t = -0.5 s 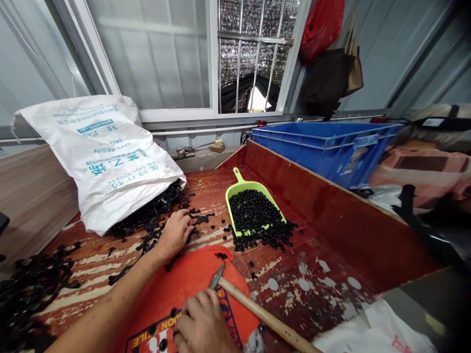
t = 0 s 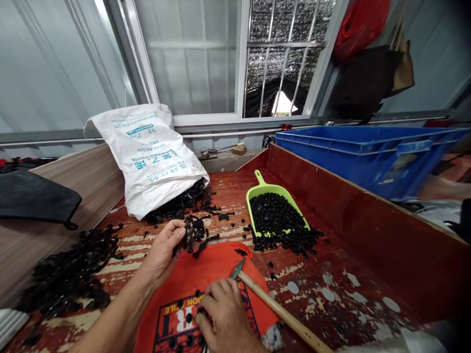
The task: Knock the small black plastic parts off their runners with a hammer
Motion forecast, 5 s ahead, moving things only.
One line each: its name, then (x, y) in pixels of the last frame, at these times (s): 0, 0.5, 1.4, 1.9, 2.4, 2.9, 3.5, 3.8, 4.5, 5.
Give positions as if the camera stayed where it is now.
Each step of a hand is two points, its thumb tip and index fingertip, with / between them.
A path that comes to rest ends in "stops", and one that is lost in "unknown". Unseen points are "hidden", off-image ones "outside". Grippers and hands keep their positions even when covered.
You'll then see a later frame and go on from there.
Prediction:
wooden-handled hammer: (279, 310) (279, 310) (279, 310) (279, 310) (279, 314) (285, 323) outside outside outside outside
black plastic runner with small parts: (183, 238) (179, 249) outside outside outside outside outside outside outside outside
left hand: (189, 227)/(184, 226) (183, 236)/(177, 239) (154, 349)/(149, 342) outside outside (154, 344)/(152, 352) (161, 336)/outside (163, 336)/outside (162, 337)/outside (163, 336)/outside
right hand: (200, 314)/(201, 311) (200, 313)/(198, 303) (192, 348)/(174, 324) outside (269, 305)/(272, 297) (276, 321)/(266, 306) outside outside outside outside

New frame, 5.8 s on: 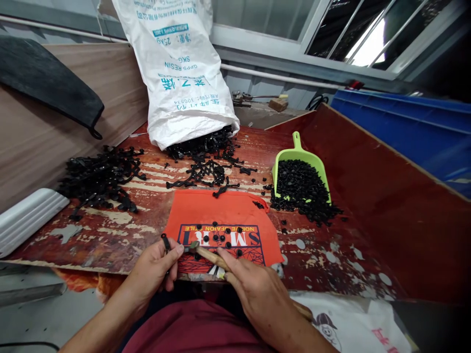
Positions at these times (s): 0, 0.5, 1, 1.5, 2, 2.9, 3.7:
wooden-handled hammer: (243, 275) (248, 271) (263, 270) (275, 269) (278, 275) stops
black plastic runner with small parts: (170, 252) (171, 252) (171, 253) (171, 251) (170, 271) (171, 251) (175, 249)
left hand: (187, 242)/(178, 256) (186, 242)/(176, 260) (188, 243)/(178, 259) (181, 243)/(176, 259) (175, 257)/(171, 265) (191, 244)/(178, 259) (196, 245)/(182, 259)

